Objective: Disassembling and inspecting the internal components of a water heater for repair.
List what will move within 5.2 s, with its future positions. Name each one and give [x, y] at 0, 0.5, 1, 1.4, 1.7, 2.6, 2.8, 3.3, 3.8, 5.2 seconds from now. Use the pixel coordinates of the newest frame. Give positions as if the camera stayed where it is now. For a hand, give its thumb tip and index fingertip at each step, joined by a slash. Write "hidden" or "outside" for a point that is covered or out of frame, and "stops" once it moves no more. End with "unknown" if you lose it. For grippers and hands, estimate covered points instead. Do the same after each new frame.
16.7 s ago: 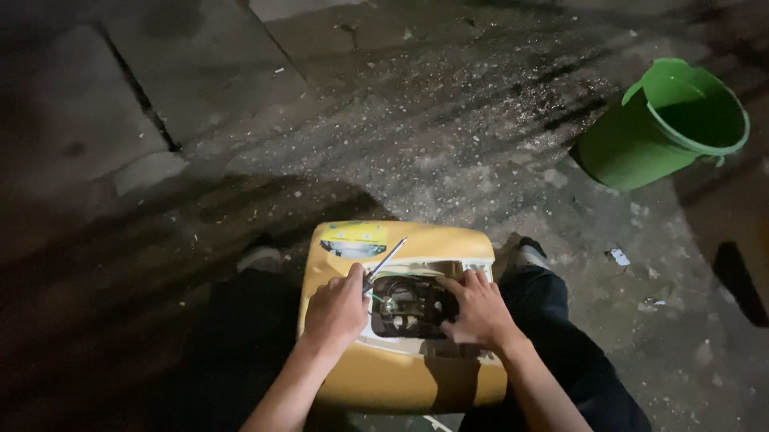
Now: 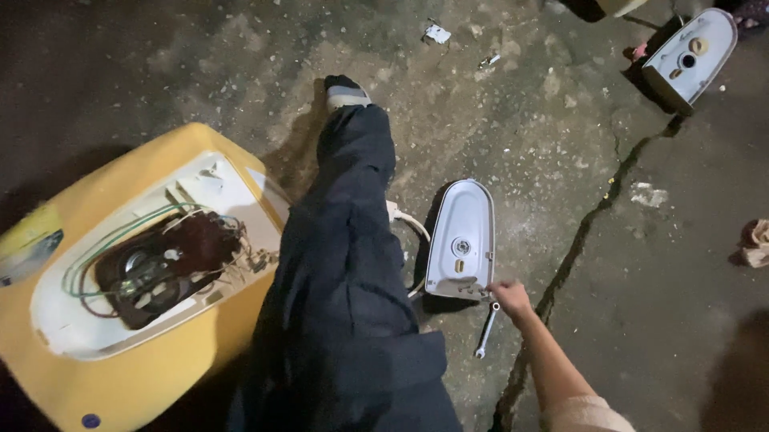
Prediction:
screwdriver with amber and black handle: hidden hidden [319, 412] outside outside outside outside outside outside [201, 254]
small metal screw: [485, 290] [484, 299] hidden hidden hidden outside outside outside outside [225, 265]
right hand: [494, 289]/[488, 286] [495, 289]/[497, 292] [479, 397]/[499, 409] outside [248, 401]/[214, 342] outside outside outside outside [233, 265]/[231, 257]

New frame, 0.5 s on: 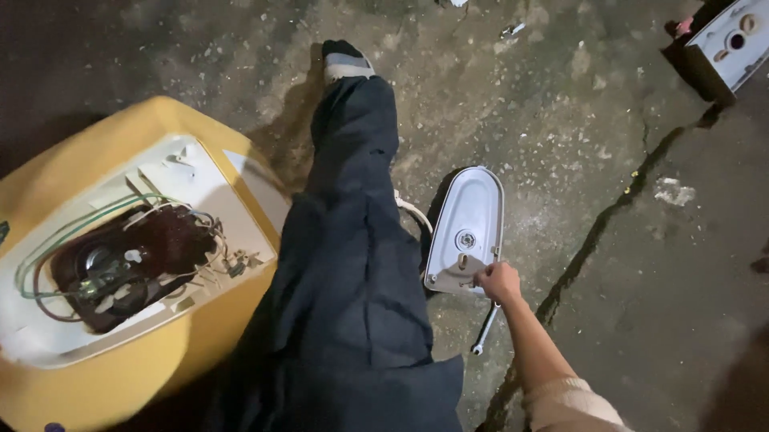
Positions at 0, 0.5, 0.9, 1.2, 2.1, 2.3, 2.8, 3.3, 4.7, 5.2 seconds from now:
screwdriver with amber and black handle: hidden [299, 414] outside outside outside outside outside outside [165, 242] [183, 238]
small metal screw: [472, 283] hidden hidden hidden outside outside outside outside [192, 256] [221, 240]
right hand: [484, 274]/[485, 276] [471, 402]/[491, 411] outside [211, 424]/[171, 355] outside outside outside outside [201, 257]/[199, 247] [227, 241]/[230, 238]

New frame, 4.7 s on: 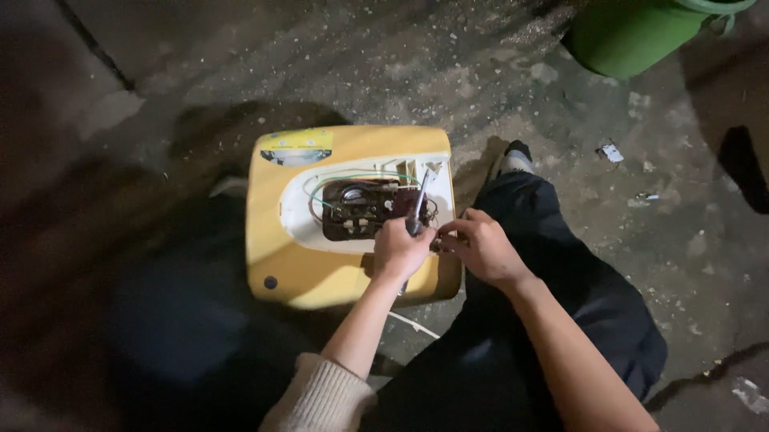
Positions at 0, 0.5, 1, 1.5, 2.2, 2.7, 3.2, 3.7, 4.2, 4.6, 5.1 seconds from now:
screwdriver with amber and black handle: [413, 223] [427, 226] [424, 227] [427, 223] [422, 216] [390, 229] [416, 239] [430, 242] [416, 200] [422, 206] [428, 228]
left hand: [428, 232]/[425, 242] [428, 239]/[417, 238] [423, 243]/[414, 237] [424, 237]/[411, 229] [424, 231]/[413, 224] [386, 243]/[394, 232] [395, 279]/[446, 202] [437, 272]/[440, 227] [438, 213]/[423, 219] [442, 220]/[424, 228] [449, 246]/[437, 242]

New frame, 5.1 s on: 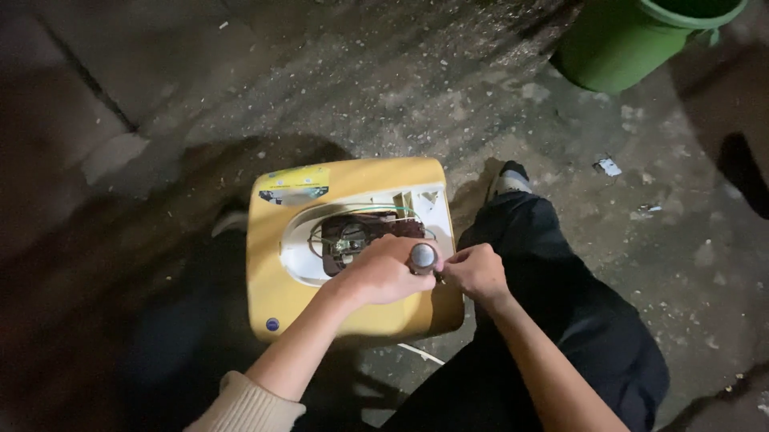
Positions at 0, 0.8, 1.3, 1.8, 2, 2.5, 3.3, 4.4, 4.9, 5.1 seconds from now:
screwdriver with amber and black handle: [423, 260] [424, 242] [442, 244] hidden hidden hidden hidden hidden hidden hidden
left hand: [444, 277]/[432, 273] [423, 254]/[428, 222] [445, 262]/[453, 231] [440, 234]/[448, 225] [442, 246]/[464, 205] [445, 241]/[439, 209] [438, 258]/[473, 226] [449, 256]/[455, 235] [449, 265]/[452, 237] [436, 247]/[454, 228]
right hand: [446, 269]/[448, 268] [448, 269]/[447, 271] [449, 267]/[452, 272] [445, 266]/[448, 271] [445, 264]/[445, 270] [452, 258]/[455, 265] [446, 269]/[448, 256] [443, 262]/[450, 248] [444, 270]/[437, 259] [433, 267]/[431, 254]

